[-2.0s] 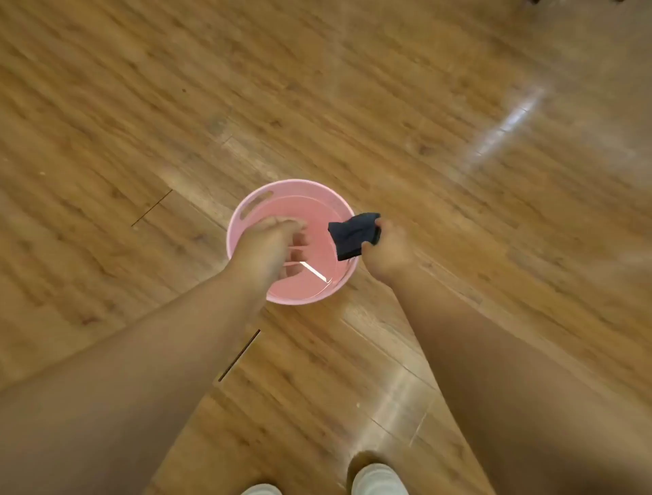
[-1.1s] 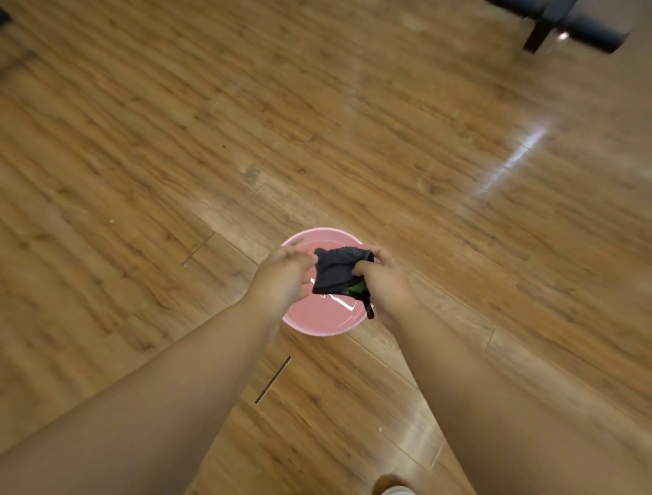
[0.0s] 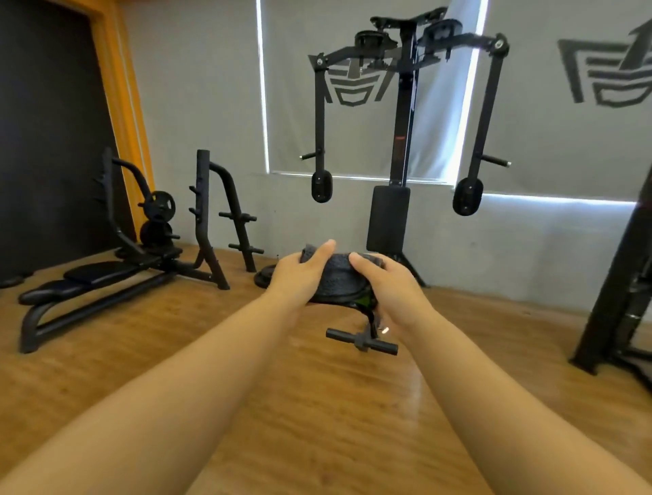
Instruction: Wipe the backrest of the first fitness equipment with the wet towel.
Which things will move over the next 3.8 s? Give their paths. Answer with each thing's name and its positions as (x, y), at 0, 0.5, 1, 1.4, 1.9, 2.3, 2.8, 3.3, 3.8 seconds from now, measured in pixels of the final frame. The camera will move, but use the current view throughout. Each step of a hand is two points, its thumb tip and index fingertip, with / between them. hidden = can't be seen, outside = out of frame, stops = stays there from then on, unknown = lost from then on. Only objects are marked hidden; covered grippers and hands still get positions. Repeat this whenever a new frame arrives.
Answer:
dark gray towel: (339, 278) (419, 244) (408, 217) (409, 201) (403, 194) (393, 187) (382, 187) (386, 190) (387, 191)
left hand: (332, 238)/(325, 257) (413, 212)/(405, 230) (405, 207)/(402, 213) (404, 193)/(402, 193) (401, 189)/(400, 189) (393, 184)/(393, 183) (383, 184)/(383, 183) (383, 187)/(382, 184) (388, 209)/(384, 200)
right hand: (348, 254)/(345, 259) (429, 219)/(424, 224) (416, 200)/(415, 203) (409, 196)/(412, 192) (401, 193)/(403, 186) (389, 192)/(391, 182) (383, 188)/(382, 184) (388, 191)/(387, 188) (388, 193)/(387, 188)

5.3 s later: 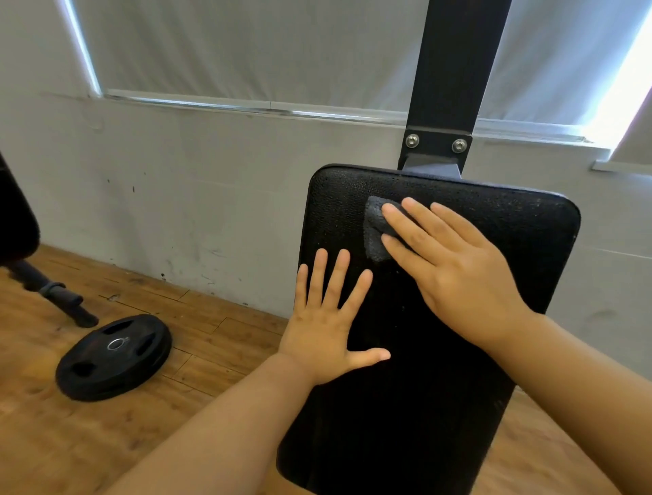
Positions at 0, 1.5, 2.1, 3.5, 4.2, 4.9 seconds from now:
dark gray towel: (392, 231) (357, 233) (355, 221) (432, 201) (405, 251) (404, 233)
left hand: (386, 344)/(363, 261) (341, 244)/(363, 221) (387, 246)/(364, 212) (455, 223)/(455, 202) (417, 273)/(422, 253) (412, 257)/(420, 238)
right hand: (414, 250)/(390, 226) (470, 269)/(478, 216) (470, 268)/(478, 216) (460, 266)/(504, 209) (425, 282)/(507, 220) (403, 292)/(499, 228)

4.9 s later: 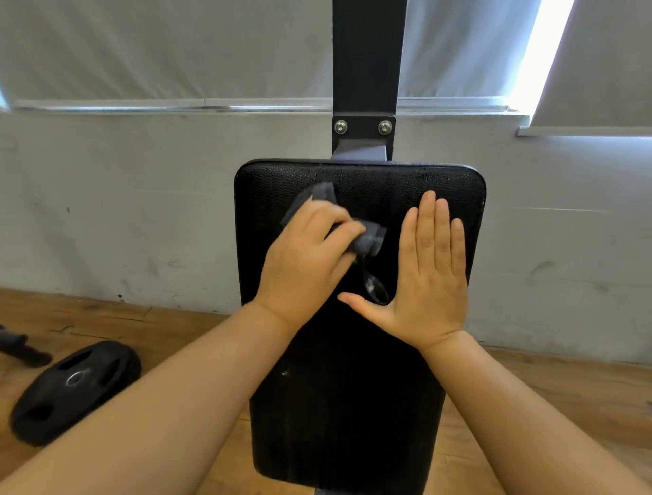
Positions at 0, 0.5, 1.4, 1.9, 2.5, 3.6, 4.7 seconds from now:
dark gray towel: (334, 220) (285, 220) (285, 309) (301, 273) (303, 294) (309, 319) (290, 357)
left hand: (344, 242)/(350, 223) (289, 236)/(289, 216) (295, 324)/(292, 298) (297, 291)/(304, 262) (299, 310)/(308, 286) (307, 336)/(316, 314) (286, 374)/(293, 354)
right hand: (343, 278)/(421, 203) (341, 282)/(421, 202) (342, 277)/(421, 200) (352, 263)/(419, 199) (354, 312)/(382, 264) stops

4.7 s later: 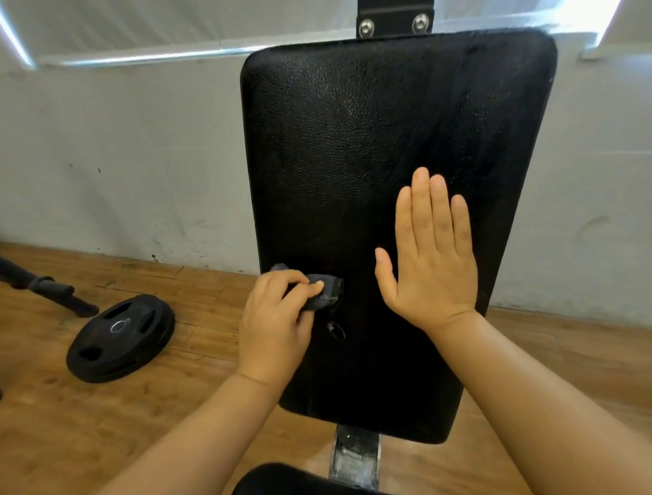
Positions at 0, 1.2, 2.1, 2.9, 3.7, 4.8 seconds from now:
dark gray towel: (308, 288) (303, 315) (305, 345) (294, 321) (287, 335) (303, 398)
left hand: (304, 306)/(311, 284) (295, 327)/(303, 309) (299, 370)/(311, 346) (291, 341)/(298, 317) (286, 355)/(292, 334) (303, 427)/(312, 399)

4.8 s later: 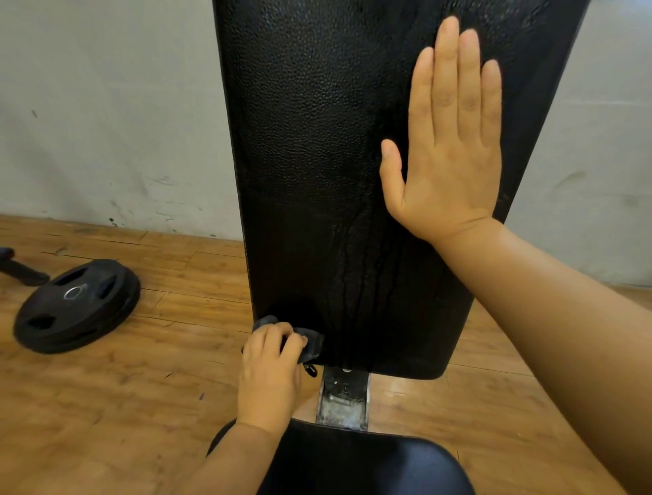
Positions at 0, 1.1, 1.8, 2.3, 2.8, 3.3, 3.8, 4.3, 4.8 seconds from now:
dark gray towel: (289, 341) (308, 328) (301, 362) (335, 281) (331, 286) (330, 292) (338, 262) (355, 256) (382, 185)
left hand: (290, 372)/(300, 339) (314, 350)/(323, 323) (300, 392)/(316, 365) (329, 295)/(346, 275) (329, 292)/(327, 276) (309, 266)/(317, 206) (354, 155)/(333, 82) (348, 151)/(331, 81) (340, 149)/(330, 81)
right hand: (394, 125)/(443, 38) (387, 183)/(420, 118) (388, 184)/(420, 120) (387, 186)/(417, 125) (341, 311)/(323, 274) (331, 297)/(309, 274) (348, 249)/(339, 246) (347, 262)/(349, 249) (393, 183)/(379, 176)

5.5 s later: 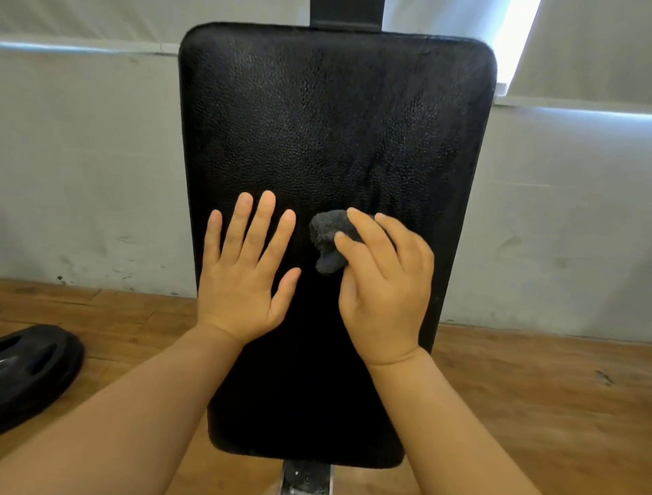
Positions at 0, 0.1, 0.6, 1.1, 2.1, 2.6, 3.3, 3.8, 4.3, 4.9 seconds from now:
dark gray towel: (344, 240) (344, 241) (369, 214) (382, 183) (422, 115) (453, 49) (412, 217) (406, 239) (394, 278) (390, 315)
left hand: (294, 260)/(284, 203) (294, 259)/(284, 203) (294, 262)/(289, 203) (322, 209)/(318, 146) (319, 212)/(318, 149) (320, 211)/(317, 148) (326, 225)/(318, 163) (335, 248)/(321, 178) (333, 251)/(330, 193) (332, 257)/(326, 195)
right hand: (365, 240)/(345, 233) (366, 241)/(344, 232) (395, 213)/(370, 208) (413, 179)/(384, 176) (443, 127)/(418, 114) (475, 75)/(452, 45) (439, 220)/(412, 215) (433, 245)/(409, 236) (416, 283)/(394, 275) (408, 319)/(389, 293)

